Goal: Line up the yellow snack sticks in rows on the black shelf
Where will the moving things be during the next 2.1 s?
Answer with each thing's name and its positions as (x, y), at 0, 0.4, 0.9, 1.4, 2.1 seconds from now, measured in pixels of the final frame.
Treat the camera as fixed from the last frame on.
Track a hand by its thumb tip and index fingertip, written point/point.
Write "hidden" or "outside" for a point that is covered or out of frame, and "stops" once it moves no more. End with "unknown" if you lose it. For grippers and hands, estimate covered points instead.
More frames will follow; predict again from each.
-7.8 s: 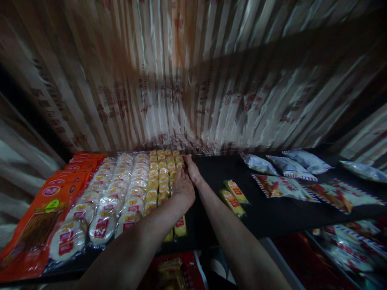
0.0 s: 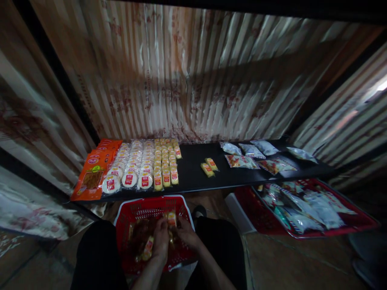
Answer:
yellow snack packet with red label: (172, 219) (185, 204) (189, 198) (190, 196) (193, 192)
left hand: (167, 221)/(167, 220) (181, 215)/(181, 209) (186, 207)/(185, 203) (185, 206)/(188, 202) (187, 204)/(190, 198)
right hand: (170, 226)/(170, 220) (187, 207)/(183, 201) (192, 202)/(191, 197) (194, 201)/(193, 195) (195, 198)/(196, 196)

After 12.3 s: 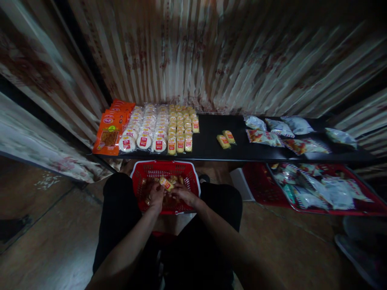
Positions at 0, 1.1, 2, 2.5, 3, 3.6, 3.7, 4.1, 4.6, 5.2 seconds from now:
yellow snack packet with red label: (167, 184) (166, 185) (161, 187) (165, 188) (170, 184) (185, 178) (185, 178) (195, 170) (205, 160) (208, 149)
left hand: (163, 185)/(162, 183) (166, 186)/(164, 183) (160, 191)/(161, 187) (165, 189)/(165, 187) (171, 185)/(167, 184) (184, 176)/(178, 172) (184, 176)/(179, 171) (192, 165)/(187, 162) (200, 168)/(200, 165) (206, 159)/(205, 153)

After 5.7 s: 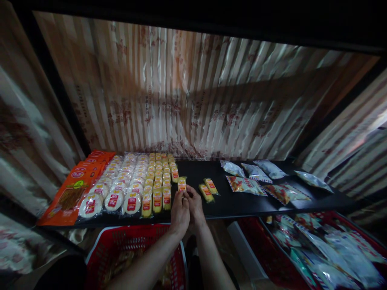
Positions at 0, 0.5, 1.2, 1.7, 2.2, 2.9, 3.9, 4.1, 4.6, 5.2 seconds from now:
yellow snack packet with red label: (182, 186) (179, 180) (176, 179) stops
right hand: (182, 190)/(182, 184) (182, 186)/(180, 180) (180, 187)/(177, 181) (180, 187)/(177, 180) (172, 197)/(169, 186) (188, 171)/(179, 170) (179, 192)/(172, 185) (184, 173)/(177, 170) (185, 163)/(175, 163) (183, 163)/(174, 162)

